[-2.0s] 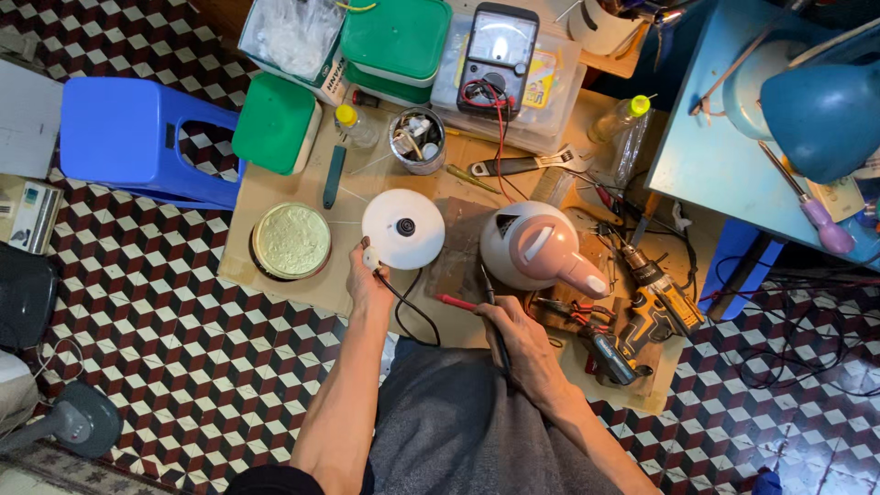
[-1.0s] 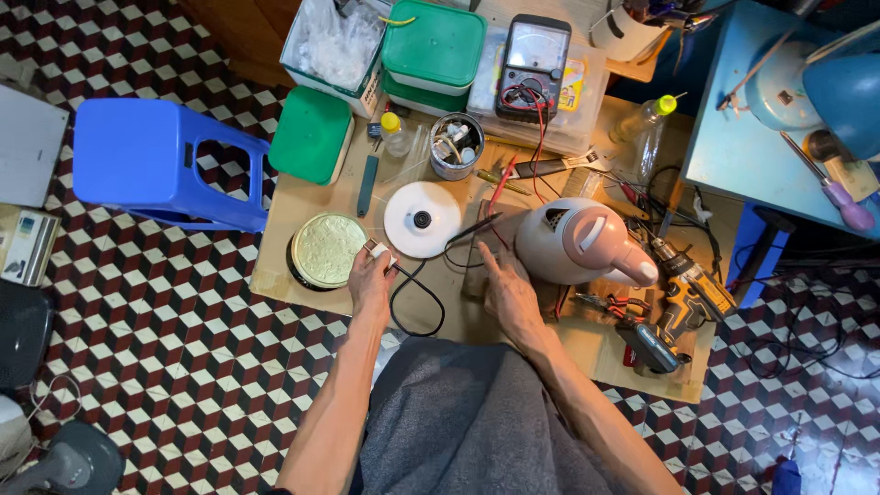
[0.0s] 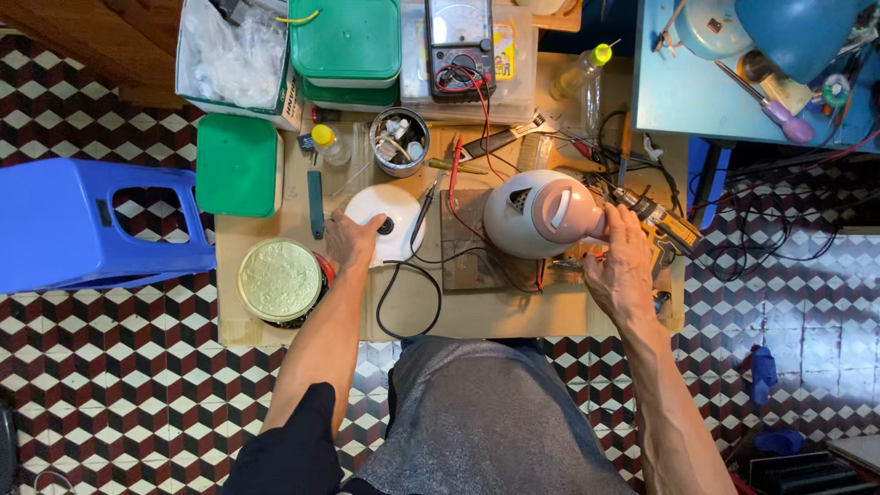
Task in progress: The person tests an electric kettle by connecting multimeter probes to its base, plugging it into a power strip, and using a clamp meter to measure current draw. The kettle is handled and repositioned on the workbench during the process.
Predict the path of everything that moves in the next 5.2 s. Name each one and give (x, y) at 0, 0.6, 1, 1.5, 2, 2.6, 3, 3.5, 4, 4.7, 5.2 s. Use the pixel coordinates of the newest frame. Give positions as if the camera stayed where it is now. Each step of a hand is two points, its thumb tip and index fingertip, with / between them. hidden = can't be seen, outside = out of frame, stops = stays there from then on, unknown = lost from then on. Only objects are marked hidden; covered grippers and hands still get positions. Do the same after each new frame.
white and pink electric kettle: (542, 216) (531, 221) (632, 196) (673, 259) (565, 240) (522, 239) (515, 240) (522, 239) (522, 239) (565, 256) (620, 270)
round white kettle base: (384, 224) (375, 228) (418, 215) (506, 240) (492, 243) hidden hidden hidden hidden hidden hidden
white plug with black cord: (395, 249) (446, 230) (446, 230) (446, 230) (446, 230) (446, 230) (446, 230) (426, 222) (424, 216) outside outside
left hand: (386, 217)/(341, 212) (364, 238)/(348, 240) (391, 242)/(371, 238) (479, 230)/(470, 228) (465, 255)/(464, 243) (469, 265)/(465, 244) (429, 260)/(426, 249) (413, 239)/(403, 235) (400, 227)/(390, 229) (547, 360)/(539, 348) (742, 306)/(733, 282)
right hand: (593, 252)/(616, 201) (567, 249)/(579, 239) (652, 255)/(662, 242) (682, 319)/(694, 313) (579, 284)/(597, 275) (551, 272)/(572, 261) (539, 275)/(562, 259) (565, 294)/(597, 252) (610, 293)/(604, 281) (618, 256)/(589, 243) (766, 278)/(724, 266)

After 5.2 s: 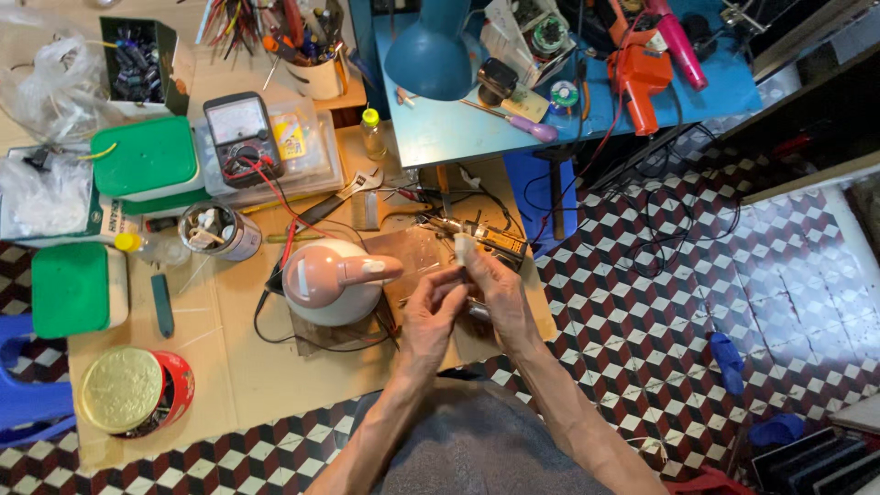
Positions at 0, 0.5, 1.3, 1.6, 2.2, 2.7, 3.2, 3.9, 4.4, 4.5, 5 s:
white and pink electric kettle: (331, 281) (336, 256) (380, 242) (380, 241) (392, 234) (417, 232) (433, 222) (423, 226) stops
round white kettle base: hidden hidden (421, 269) (427, 268) (439, 264) (449, 262) hidden hidden hidden hidden hidden
white plug with black cord: (466, 249) (620, 172) (705, 105) (711, 89) (734, 76) (743, 74) (732, 45) (658, 61) (535, 115) (536, 113) hidden
orange digital multimeter: (626, 16) (626, 16) (626, 16) (626, 16) (626, 16) (626, 16) (626, 16) outside outside outside (659, 144)
left hand: (461, 289)/(462, 269) (413, 279)/(412, 253) (410, 224)/(367, 200) (409, 214)/(365, 206) (416, 193)/(377, 199) (445, 190)/(409, 187) (499, 163)/(460, 142) (595, 109)/(595, 116) (507, 118)/(501, 128) (510, 115)/(495, 125) (653, 142)/(611, 141)
right hand: (472, 259)/(458, 257) (608, 210)/(601, 201) (618, 146)/(605, 145) (627, 124)/(615, 124) (681, 95)/(675, 90) (686, 92)/(683, 90) (643, 104)/(664, 73) (626, 25)/outside outside outside (717, 151)/(694, 83)

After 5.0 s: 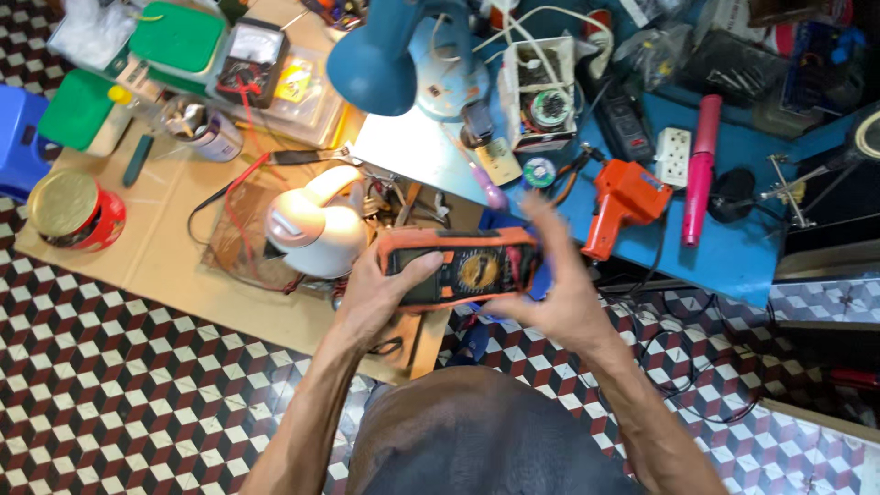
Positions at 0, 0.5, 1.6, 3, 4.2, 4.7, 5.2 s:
orange digital multimeter: (461, 268) (416, 281) (344, 359) outside hidden hidden hidden
orange soldering gun: (626, 197) (626, 197) (626, 197) (626, 197) (629, 208) (649, 212) (613, 197)
left hand: (437, 260)/(433, 240) (361, 279)/(379, 239) (346, 305)/(392, 263) (501, 146)/(493, 137) (559, 242)/(551, 229) (559, 265)/(554, 258) (557, 268)/(552, 260)
right hand: (492, 306)/(510, 224) (439, 288)/(434, 291) (482, 253)/(491, 249) outside/(645, 4) (592, 234)/(617, 243) (619, 244)/(619, 248) (600, 204)/(583, 221)

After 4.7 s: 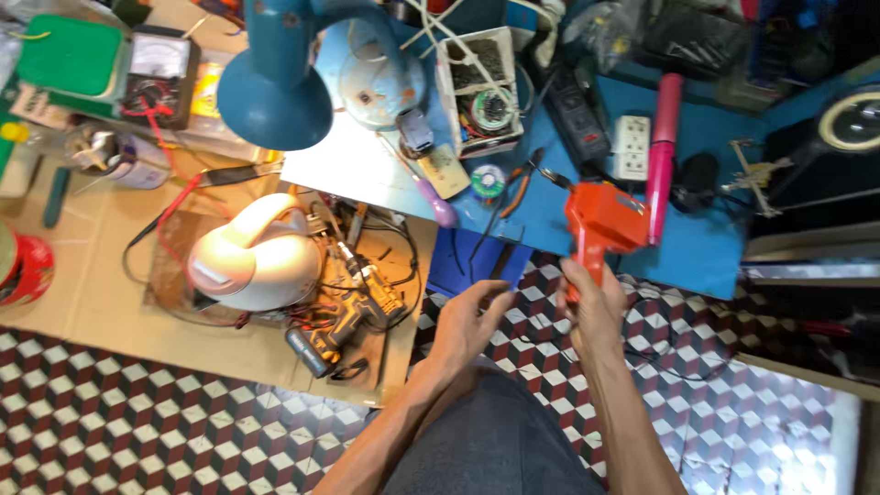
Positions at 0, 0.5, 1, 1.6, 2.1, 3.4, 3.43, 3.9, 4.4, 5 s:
white plug with black cord: (316, 223) (316, 223) hidden hidden hidden (312, 271) (316, 271) (376, 239) (314, 341) (310, 333)
orange soldering gun: (602, 224) (567, 198) (567, 207) (524, 197) stops
white power strip: (631, 147) (631, 147) (636, 165) (432, 295) (229, 387) (323, 351) (328, 353) (323, 341) (277, 320) (291, 309)
left hand: (507, 297)/(503, 283) (505, 300)/(502, 286) (532, 280)/(536, 245) (426, 310)/(445, 304) (233, 392)/(251, 378) (307, 390)/(308, 363) (310, 392)/(310, 365) (314, 366)/(320, 334) (238, 324)/(274, 294) (251, 328)/(296, 295)
right hand: (572, 264)/(573, 264) (551, 213)/(537, 227) (633, 205)/(642, 199) (468, 348)/(462, 329) (318, 274)/(326, 272) (279, 272)/(271, 291) (280, 270)/(275, 284) (332, 261)/(343, 236) (284, 368)/(292, 341) (295, 358)/(305, 342)

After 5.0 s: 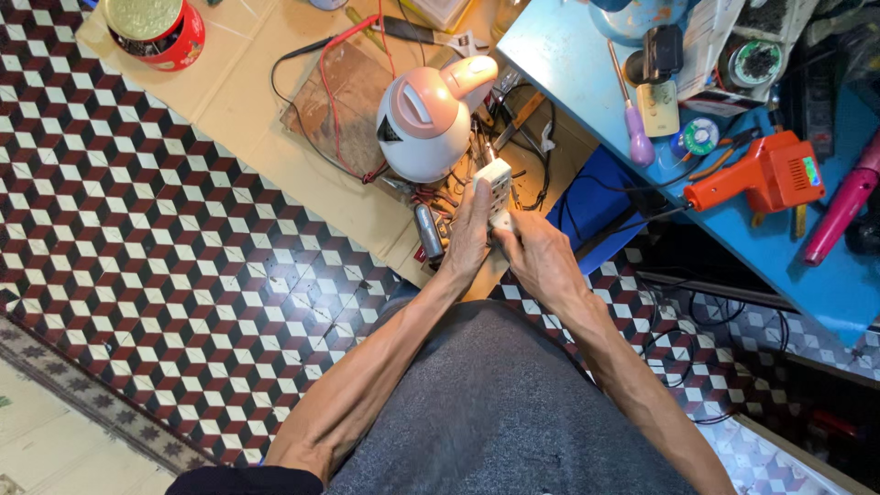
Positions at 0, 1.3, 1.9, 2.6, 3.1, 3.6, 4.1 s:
white and pink electric kettle: (425, 124) (426, 123) (423, 108) (430, 102) (429, 103) (417, 99) (421, 99)
white plug with black cord: (502, 220) (592, 91) stops
white power strip: (491, 190) (592, 67) stops
left hand: (480, 186)/(498, 180) (440, 140)/(415, 70) (429, 108)/(402, 34) (431, 89)/(406, 20) (426, 76)/(418, 5) (423, 50)/outside (424, 38)/(426, 1)
right hand: (498, 233)/(506, 224) (490, 174)/(490, 154) (498, 137)/(496, 122) (482, 129)/(455, 144) (486, 115)/(459, 134) stops

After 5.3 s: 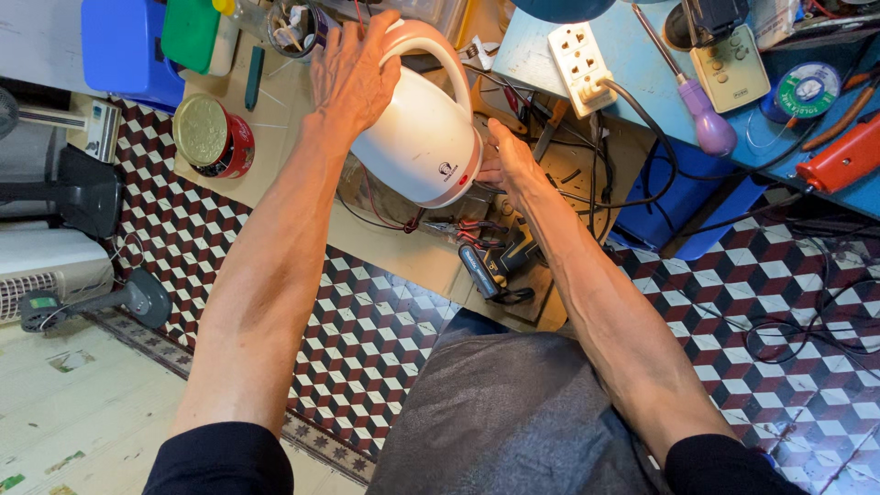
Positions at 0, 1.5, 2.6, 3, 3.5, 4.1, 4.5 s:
white and pink electric kettle: (417, 124) (432, 131) (430, 171) (430, 171) (430, 171) (418, 185) (425, 182)
white plug with black cord: (590, 91) (590, 91) (542, 183) (525, 238) (512, 186) (479, 287) (479, 287)
white power strip: (582, 67) (582, 67) (520, 175) (504, 213) (506, 180) hidden hidden
left hand: (394, 61)/(393, 14) (413, 71)/(392, 7) (481, 245)/(463, 211) (538, 195)/(531, 192) (519, 190)/(495, 179) (425, 241)/(343, 200) (437, 234)/(365, 184)
right hand: (496, 120)/(489, 140) (499, 128)/(490, 144) (542, 175)/(550, 175) (537, 242)/(542, 234) (521, 187)/(529, 172) (391, 211)/(393, 160) (393, 203)/(388, 168)

